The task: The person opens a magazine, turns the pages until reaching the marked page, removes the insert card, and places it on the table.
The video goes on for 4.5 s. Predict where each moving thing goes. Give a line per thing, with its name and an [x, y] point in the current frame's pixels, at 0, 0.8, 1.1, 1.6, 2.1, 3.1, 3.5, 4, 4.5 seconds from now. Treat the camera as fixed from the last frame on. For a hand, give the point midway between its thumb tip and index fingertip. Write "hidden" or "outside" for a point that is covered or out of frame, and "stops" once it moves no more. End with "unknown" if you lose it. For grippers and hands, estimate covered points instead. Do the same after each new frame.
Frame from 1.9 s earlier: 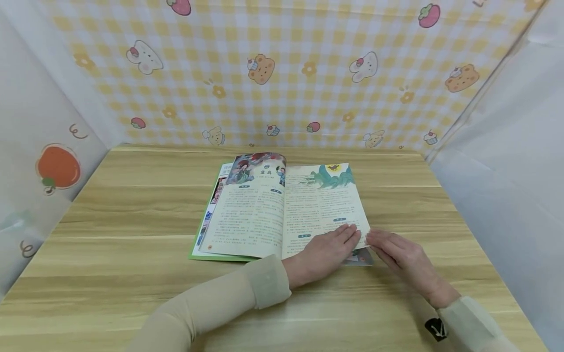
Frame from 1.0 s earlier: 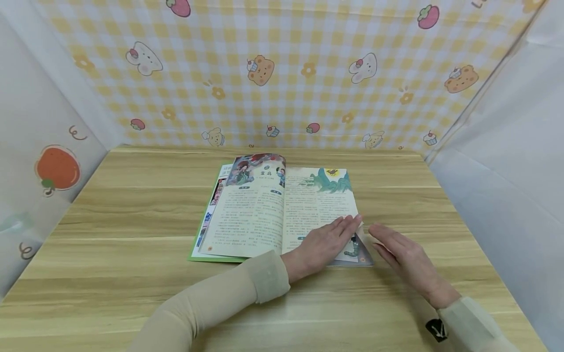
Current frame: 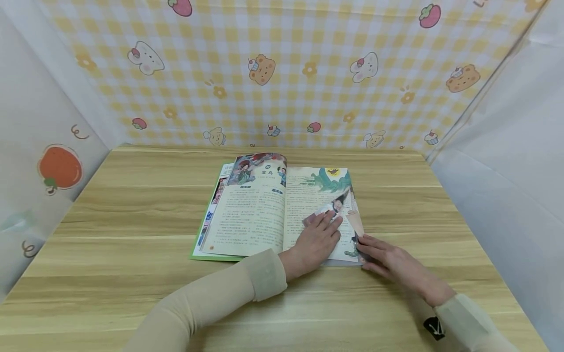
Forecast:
left hand: [331, 239] [319, 242] [309, 239] [289, 235] [264, 236] [259, 241] [263, 241] unknown

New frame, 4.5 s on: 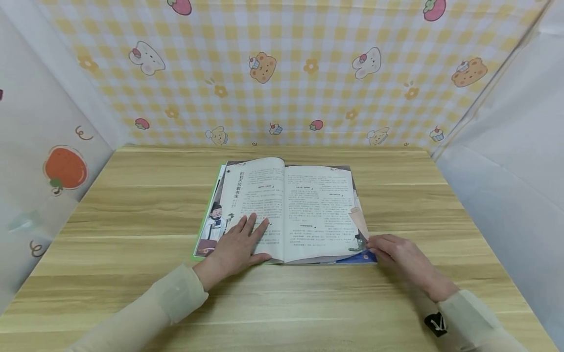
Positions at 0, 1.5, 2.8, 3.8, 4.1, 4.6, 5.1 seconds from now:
right hand: [369, 251] [366, 245] [371, 243] [376, 241] [368, 247] [363, 253] [363, 255]

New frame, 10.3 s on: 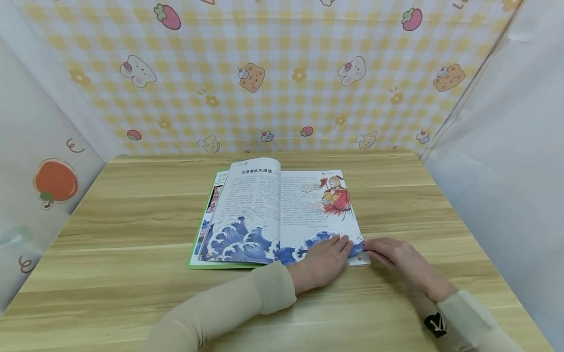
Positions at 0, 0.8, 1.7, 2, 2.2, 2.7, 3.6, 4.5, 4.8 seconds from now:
left hand: [348, 255] [347, 237] [338, 242] [330, 249] [325, 250] [315, 250] [287, 239] [265, 240] unknown

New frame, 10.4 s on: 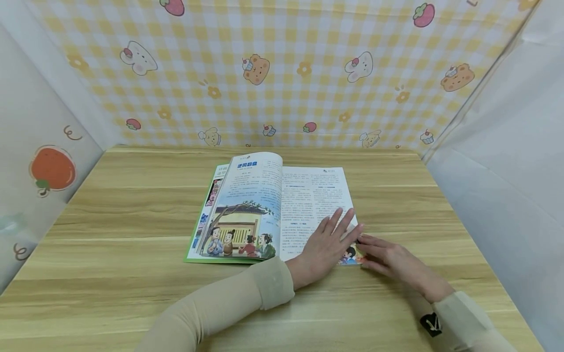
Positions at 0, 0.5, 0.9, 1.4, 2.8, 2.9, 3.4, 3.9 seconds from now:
left hand: [348, 238] [343, 244] [335, 248] [335, 248] [280, 231] [276, 232] [257, 238] [248, 243]

